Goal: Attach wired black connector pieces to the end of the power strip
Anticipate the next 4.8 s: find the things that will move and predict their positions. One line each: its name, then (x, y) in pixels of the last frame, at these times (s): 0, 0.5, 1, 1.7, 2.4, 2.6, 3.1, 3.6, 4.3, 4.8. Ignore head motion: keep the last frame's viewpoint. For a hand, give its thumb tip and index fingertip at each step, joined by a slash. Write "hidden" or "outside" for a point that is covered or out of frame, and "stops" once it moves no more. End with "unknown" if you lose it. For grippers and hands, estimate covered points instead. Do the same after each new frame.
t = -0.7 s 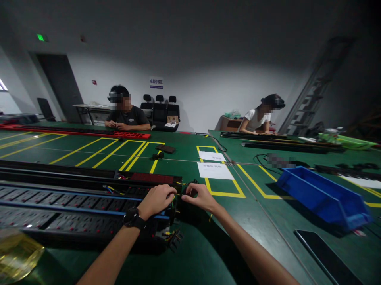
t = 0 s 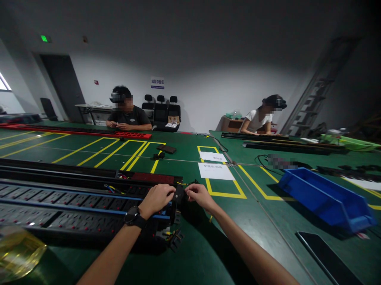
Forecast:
short yellow wire: (211, 219) (211, 219) (211, 219) (211, 219) (211, 215) (209, 209) (199, 201) (182, 185) (184, 185) (190, 189)
right hand: (186, 193)/(185, 193) (185, 194)/(184, 194) (185, 195)/(178, 193) (183, 201)/(176, 192) (214, 210)/(214, 213) (208, 203)/(203, 202) (204, 203)/(200, 203) (187, 190)/(185, 190) (189, 184)/(188, 186) (202, 182)/(198, 180)

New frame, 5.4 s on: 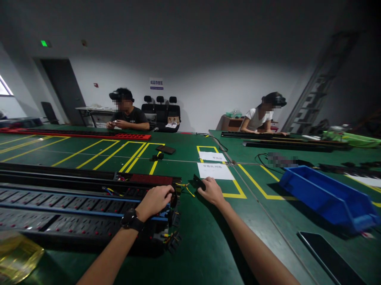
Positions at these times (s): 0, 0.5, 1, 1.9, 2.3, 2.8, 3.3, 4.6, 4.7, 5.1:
black connector piece with terminals: (198, 184) (190, 185) (187, 186) (185, 187) (184, 188) (184, 189) (184, 188) (186, 191) stops
left hand: (170, 194)/(173, 194) (170, 194)/(173, 194) (170, 194)/(173, 195) (170, 194)/(173, 194) (169, 194)/(173, 193) (173, 201)/(176, 200) (175, 202)/(172, 204) (169, 204)/(162, 210) stops
right hand: (201, 187)/(201, 186) (193, 185)/(191, 187) (191, 188)/(189, 185) (185, 189)/(185, 189) (185, 188)/(185, 191) (185, 189)/(184, 191) (186, 187)/(185, 189) (186, 220)/(185, 222) (186, 221)/(185, 221) (187, 222)/(188, 226)

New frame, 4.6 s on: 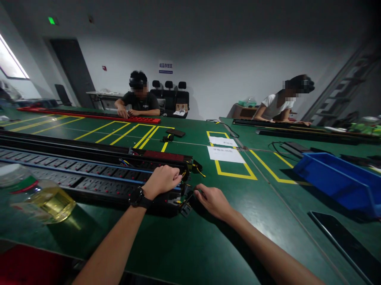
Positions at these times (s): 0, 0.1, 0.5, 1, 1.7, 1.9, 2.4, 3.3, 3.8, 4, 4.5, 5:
ribbed black connector piece: (186, 209) (186, 209) (186, 209) (186, 209) (191, 203) (197, 199) (222, 183) (224, 187) stops
right hand: (196, 192)/(194, 194) (196, 192)/(194, 193) (196, 193)/(197, 197) (197, 195)/(193, 193) (195, 196)/(192, 200) (204, 188)/(201, 193) (229, 177)/(224, 180) (199, 196)/(193, 191) (191, 208)/(181, 203) (190, 206)/(181, 203) (187, 206)/(179, 205) (183, 210)/(173, 201)

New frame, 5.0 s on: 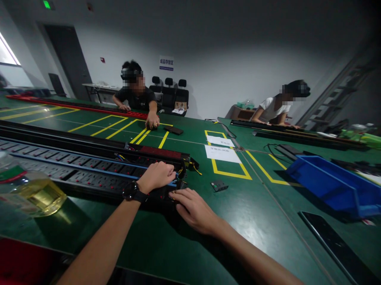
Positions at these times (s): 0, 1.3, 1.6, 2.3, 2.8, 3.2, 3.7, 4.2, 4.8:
black connector block: (182, 188) (186, 186) (201, 183) (242, 176) (237, 176) (233, 177) stops
short yellow wire: hidden hidden (183, 181) (177, 172) (202, 188) (211, 207) (203, 197) (213, 209) (217, 205)
left hand: (174, 173)/(168, 177) (179, 178)/(179, 181) (178, 178)/(177, 180) (177, 169)/(176, 172) (201, 186)/(199, 188) (214, 210)/(209, 207) (217, 217)/(214, 215) (213, 213)/(218, 210) (219, 220)/(222, 220)
right hand: (178, 206)/(168, 197) (185, 191)/(184, 180) (202, 181)/(198, 180) (246, 173)/(246, 170) (242, 173)/(239, 173) (240, 173)/(237, 173) (235, 172)/(233, 173) stops

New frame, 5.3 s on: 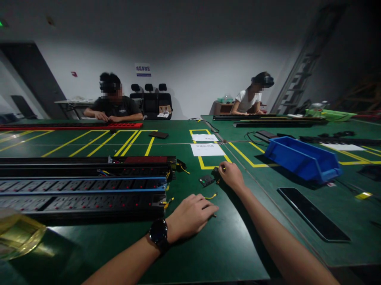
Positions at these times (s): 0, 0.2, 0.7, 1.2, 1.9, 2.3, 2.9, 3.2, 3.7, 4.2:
black connector piece with terminals: (181, 165) (181, 165) (181, 165) (181, 165) (194, 163) stops
square black connector piece: (170, 176) (170, 176) (170, 176) (170, 176) (170, 176) (170, 176) (170, 176) (169, 178) (201, 167) (224, 169)
short yellow wire: (185, 170) (185, 170) (185, 170) (185, 170) (185, 170) (181, 169) (209, 170) (212, 173) stops
left hand: (210, 217)/(217, 211) (208, 217)/(212, 212) (212, 222)/(218, 212) (209, 223)/(204, 219) (208, 225)/(201, 224) (207, 225)/(202, 223) (207, 223)/(199, 223) (202, 226)/(202, 225) (207, 222)/(199, 223) (207, 220)/(197, 224)
right hand: (220, 167)/(219, 168) (221, 167)/(219, 168) (221, 167)/(219, 168) (211, 166)/(209, 165) (197, 164)/(197, 166) (182, 172)/(182, 173) (214, 167)/(213, 171) (169, 172)/(167, 166) (205, 165)/(203, 164) (230, 165)/(225, 162)

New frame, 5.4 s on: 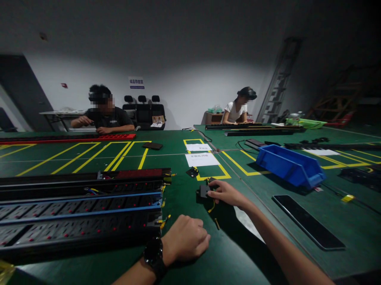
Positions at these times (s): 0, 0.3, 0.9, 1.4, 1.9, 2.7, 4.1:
left hand: (207, 238)/(198, 243) (207, 239)/(198, 243) (207, 244)/(201, 241) (207, 245)/(200, 243) (207, 238)/(197, 244) (208, 239)/(197, 244) (200, 230)/(196, 227)
right hand: (208, 193)/(207, 187) (210, 182)/(210, 183) (163, 183)/(165, 185) (178, 176)/(180, 179) (225, 186)/(229, 192) (215, 228)/(218, 225) (206, 226)/(205, 227)

